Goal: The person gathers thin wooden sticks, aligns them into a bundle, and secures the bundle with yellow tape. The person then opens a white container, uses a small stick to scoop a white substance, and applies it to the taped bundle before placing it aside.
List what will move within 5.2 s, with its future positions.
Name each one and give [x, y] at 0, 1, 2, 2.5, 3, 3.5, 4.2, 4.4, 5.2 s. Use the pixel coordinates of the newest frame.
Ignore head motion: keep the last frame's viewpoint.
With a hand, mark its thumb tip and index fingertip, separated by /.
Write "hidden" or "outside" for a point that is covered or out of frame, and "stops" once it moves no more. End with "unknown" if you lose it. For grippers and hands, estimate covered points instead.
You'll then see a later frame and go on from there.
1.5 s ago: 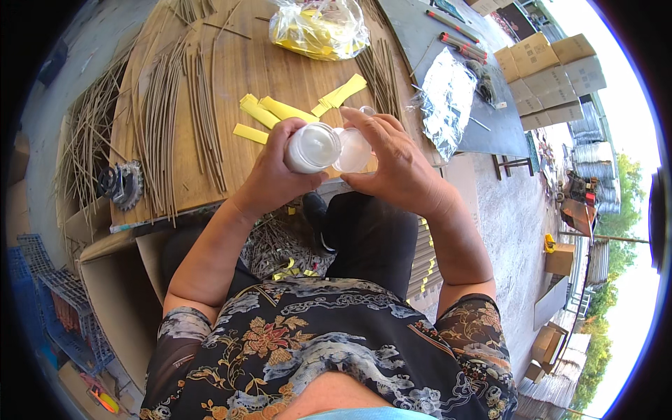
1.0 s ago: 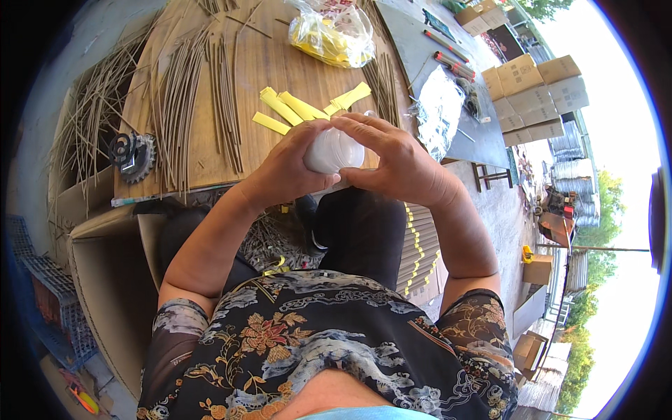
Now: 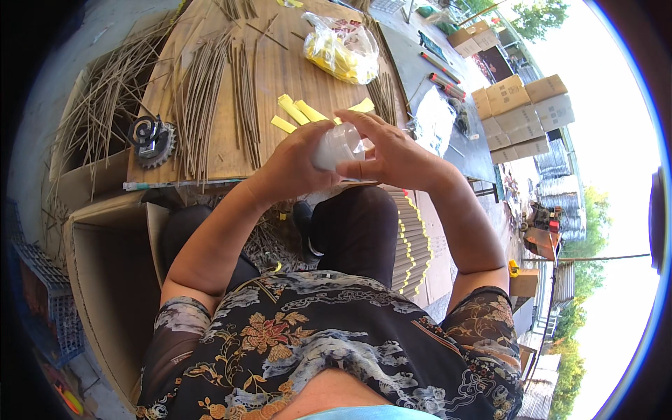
white plastic jar: [331, 151] [320, 166] [331, 163] [331, 166] [326, 166] [389, 88] [413, 87] stops
translucent jar lid: [342, 144] [358, 160] [386, 160] [396, 163] [375, 148] [414, 83] [421, 80] [419, 78] hidden
left hand: [335, 176]/[332, 125] [335, 187]/[334, 132] [338, 190]/[321, 108] [333, 190]/[319, 110] [334, 197]/[326, 115] [300, 125]/[268, 87] [290, 133]/[273, 106] [290, 131]/[280, 110] [132, 269]/[134, 267]
right hand: [338, 165]/[342, 113] [328, 169]/[333, 131] [325, 168]/[340, 148] [329, 174]/[343, 146] [331, 167]/[338, 146] [391, 86]/[404, 79] [411, 83]/[424, 81] [413, 82]/[423, 80] [392, 187]/[389, 181]

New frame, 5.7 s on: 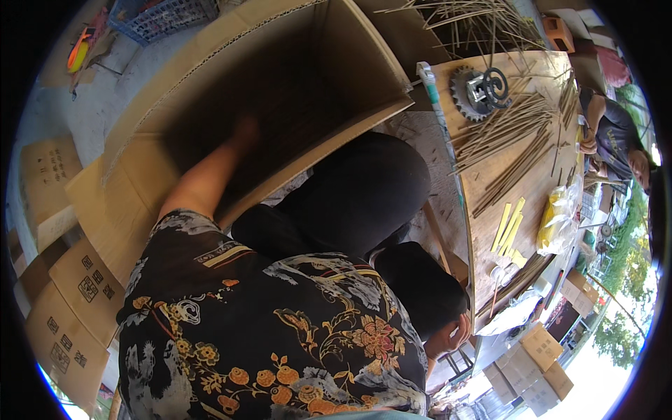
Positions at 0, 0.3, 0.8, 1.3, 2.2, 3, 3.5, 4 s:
bundle of thin wooden sticks: hidden hidden hidden hidden [270, 98] [271, 83] [293, 155] [294, 171]
left hand: [257, 127]/[256, 120] [266, 115]/[263, 104] [267, 115]/[264, 108] [272, 113]/[267, 106] [264, 116]/[268, 106] [276, 116]/[279, 103] [289, 199]/[306, 168] [283, 203]/[288, 182]
right hand: [458, 323]/[462, 317] [455, 328]/[459, 319] [456, 326]/[459, 317] [456, 327]/[458, 318] [456, 316]/[457, 309] [453, 310]/[456, 304] [394, 232]/[401, 193] [421, 264]/[421, 256]

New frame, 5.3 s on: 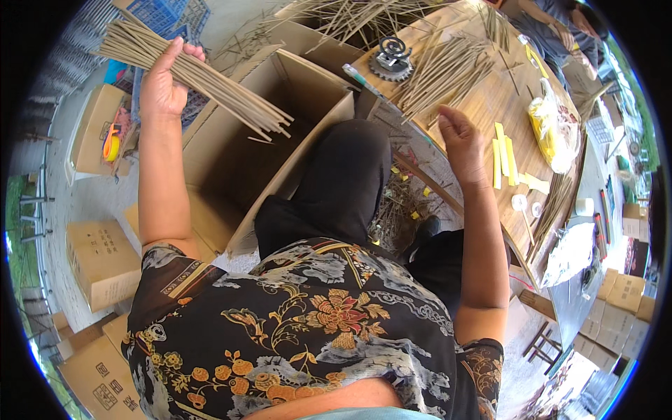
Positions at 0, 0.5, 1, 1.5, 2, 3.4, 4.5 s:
bundle of thin wooden sticks: [194, 76] [234, 80] [384, 103] [422, 137] [426, 109] [485, 160] [476, 181]
left hand: [178, 43]/[182, 45] [184, 36]/[194, 38] outside/[338, 1] [378, 28]/[386, 36] [444, 68]/[438, 78] [389, 173]/[367, 179] [479, 168]/[487, 156]
right hand: [440, 119]/[441, 108] [347, 138]/[359, 101] [457, 217]/[434, 198] [469, 248]/[468, 243] [425, 210]/[470, 168] [447, 221]/[449, 216] [463, 238]/[450, 227]

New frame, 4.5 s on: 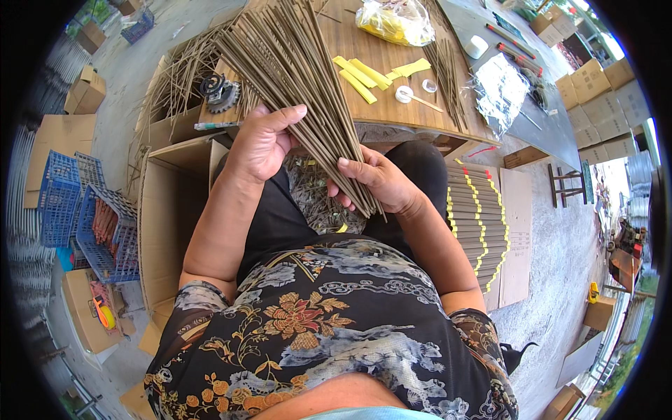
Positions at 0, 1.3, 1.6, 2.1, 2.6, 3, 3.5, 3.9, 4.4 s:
bundle of thin wooden sticks: [310, 115] [309, 135] [334, 145] [339, 108] [308, 94] [285, 33] [292, 20] [280, 17] [310, 43]
left hand: [299, 105]/[304, 91] [194, 80]/[238, 61] [159, 45]/[183, 35] [228, 98]/[271, 70] [271, 49]/[318, 33] [300, 5]/outside [330, 20]/[321, 1] [311, 3]/[306, 1] [280, 27]/[278, 26]
right hand: [342, 163]/[332, 165] [336, 196]/[334, 189] [346, 200]/[343, 190] [341, 177]/[338, 168] [326, 164]/[310, 159] [307, 118]/[309, 98] [302, 85]/[307, 72] [299, 86]/[303, 76] [322, 95]/[318, 92]

